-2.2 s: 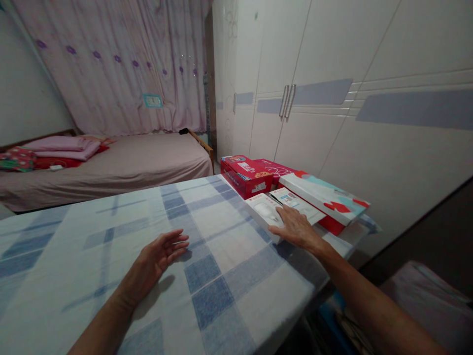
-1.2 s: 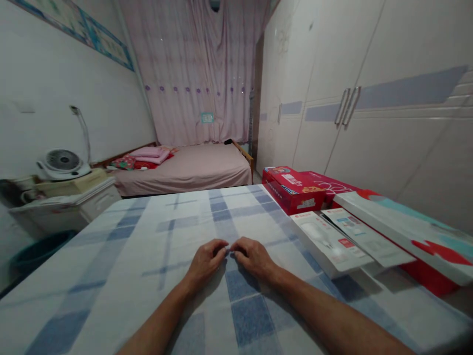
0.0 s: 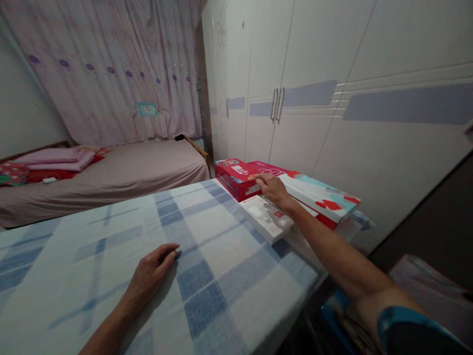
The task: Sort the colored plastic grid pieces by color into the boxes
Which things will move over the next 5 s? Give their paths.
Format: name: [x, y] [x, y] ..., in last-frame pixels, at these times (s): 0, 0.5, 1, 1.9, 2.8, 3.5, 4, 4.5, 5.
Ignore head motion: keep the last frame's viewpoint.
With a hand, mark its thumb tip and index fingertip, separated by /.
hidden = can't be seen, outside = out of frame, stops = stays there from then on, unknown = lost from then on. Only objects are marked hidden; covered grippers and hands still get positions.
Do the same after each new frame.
white lid with light bulb picture: [266, 214] [266, 214] [266, 214] [266, 214] [262, 213] [167, 243] [162, 225] [129, 238] [141, 257]
small white box: [268, 234] [268, 234] [268, 234] [268, 234] [262, 227] [171, 267] [148, 273] [110, 286] outside
orange grid pieces: hidden hidden hidden hidden hidden hidden [149, 265] [107, 277] outside
left hand: [180, 253]/[181, 248] [179, 251]/[180, 248] [178, 252]/[180, 249] [179, 253]/[180, 249] [178, 253]/[181, 249] [152, 240]/[155, 233] [119, 264]/[138, 247] [77, 290]/[123, 261] outside
right hand: [259, 181]/[253, 181] [271, 193]/[267, 195] [255, 194]/[246, 189] [197, 245]/[187, 243] [265, 230]/[264, 213] [183, 260]/[179, 241] [171, 231]/[174, 223] [141, 248]/[141, 249] [164, 249]/[162, 254]

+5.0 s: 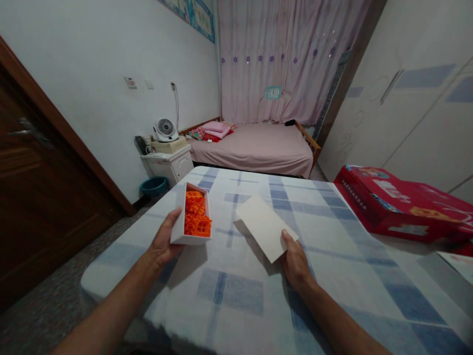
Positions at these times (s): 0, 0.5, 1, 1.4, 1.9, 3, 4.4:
white lid with light bulb picture: [265, 226] [261, 231] [262, 229] [253, 221] [268, 226] [226, 173] [226, 173]
small white box: [193, 217] [196, 220] [185, 191] [243, 238] [268, 239] [222, 185] [222, 185]
orange grid pieces: [197, 214] [203, 233] [194, 230] stops
left hand: [185, 210]/[196, 206] [197, 219]/[189, 207] [182, 191]/[187, 189] [243, 218]/[250, 215] unknown
right hand: [283, 231]/[276, 232] [279, 232]/[271, 233] [280, 230]/[270, 230] [250, 250]/[249, 224] [282, 225]/[277, 218] [236, 183]/[238, 179] outside

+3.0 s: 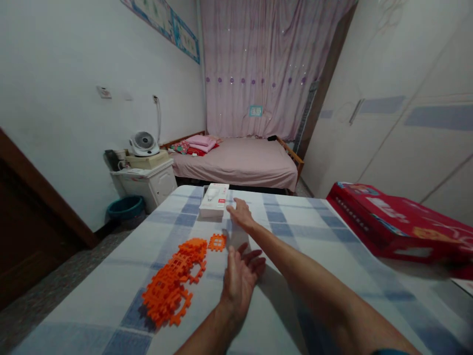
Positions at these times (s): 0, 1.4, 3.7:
white lid with blue and red print: hidden outside [246, 249]
small white box: hidden outside [247, 281]
left hand: [234, 247]/[247, 244] [239, 252]/[258, 255] [238, 273]/[247, 259]
right hand: [228, 207]/[229, 201] outside [285, 287]/[271, 258]

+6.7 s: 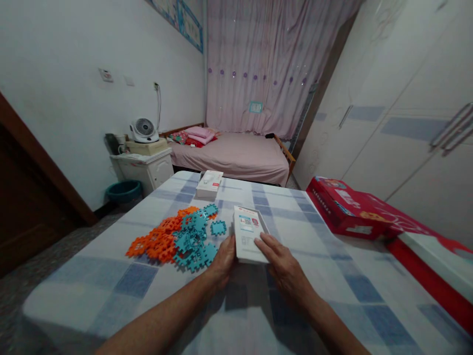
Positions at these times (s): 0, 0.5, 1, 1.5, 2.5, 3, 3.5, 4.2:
white lid with blue and red print: [250, 234] [255, 235] [251, 196] [229, 182] stops
small white box: [250, 250] [260, 246] [251, 206] [230, 193] stops
white, blue and red patterned lid: [441, 256] [441, 256] [441, 256] [441, 256] outside outside outside [271, 192]
left hand: [242, 230]/[251, 230] [253, 234]/[251, 228] [256, 233]/[255, 233] [257, 236]/[255, 232] [260, 241]/[252, 234] [259, 240]/[254, 236] stops
right hand: [273, 262]/[255, 242] [280, 244]/[278, 230] [258, 201]/[256, 202] [247, 197]/[249, 191] outside unknown

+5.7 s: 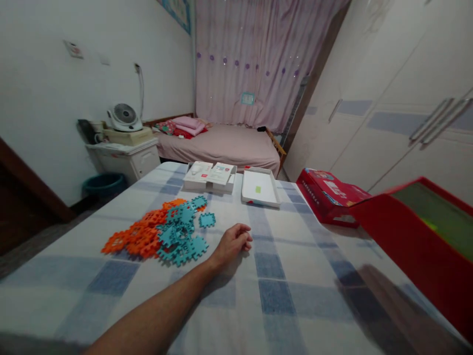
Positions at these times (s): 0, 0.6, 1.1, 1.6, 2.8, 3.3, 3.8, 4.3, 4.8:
red box with white interior: hidden hidden [187, 200] [152, 198] [380, 203] [356, 229] [275, 173] [266, 181] [266, 181]
lime green grid pieces: hidden hidden [203, 204] [191, 228] [200, 219] stops
left hand: [250, 236]/[251, 231] [179, 207]/[183, 200] [190, 232]/[190, 214] [204, 248]/[205, 223] [203, 255]/[211, 241] [251, 247]/[260, 240] [259, 252]/[267, 249] [258, 252]/[266, 246] [257, 252]/[264, 244]

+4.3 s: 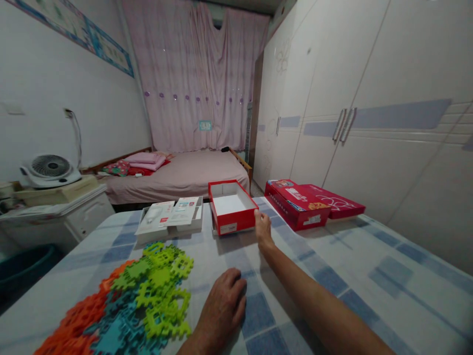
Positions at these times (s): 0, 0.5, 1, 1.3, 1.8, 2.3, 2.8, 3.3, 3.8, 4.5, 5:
crimson shoebox with hinged lid: [296, 204] [294, 203] [294, 203] [293, 204] [295, 210] [307, 235] [310, 243] [311, 241] [317, 245] [313, 280] outside
purple grid pieces: hidden hidden hidden hidden hidden hidden hidden hidden [309, 241] [299, 282] outside
left hand: [241, 298]/[248, 286] [241, 298]/[247, 283] [241, 297]/[247, 282] [242, 298]/[247, 283] [241, 297]/[246, 282] [241, 297]/[246, 283] [283, 311]/[298, 291] [322, 284]/[327, 273] [320, 277]/[323, 271] [269, 302]/[261, 264] [207, 323]/[217, 312]
right hand: [258, 211]/[260, 211] [297, 213]/[299, 208] [293, 211]/[296, 207] [298, 215]/[300, 211] [306, 227]/[307, 224] [316, 255]/[320, 260] [305, 245]/[298, 230] [302, 239]/[292, 229] [395, 218]/[386, 216] unknown

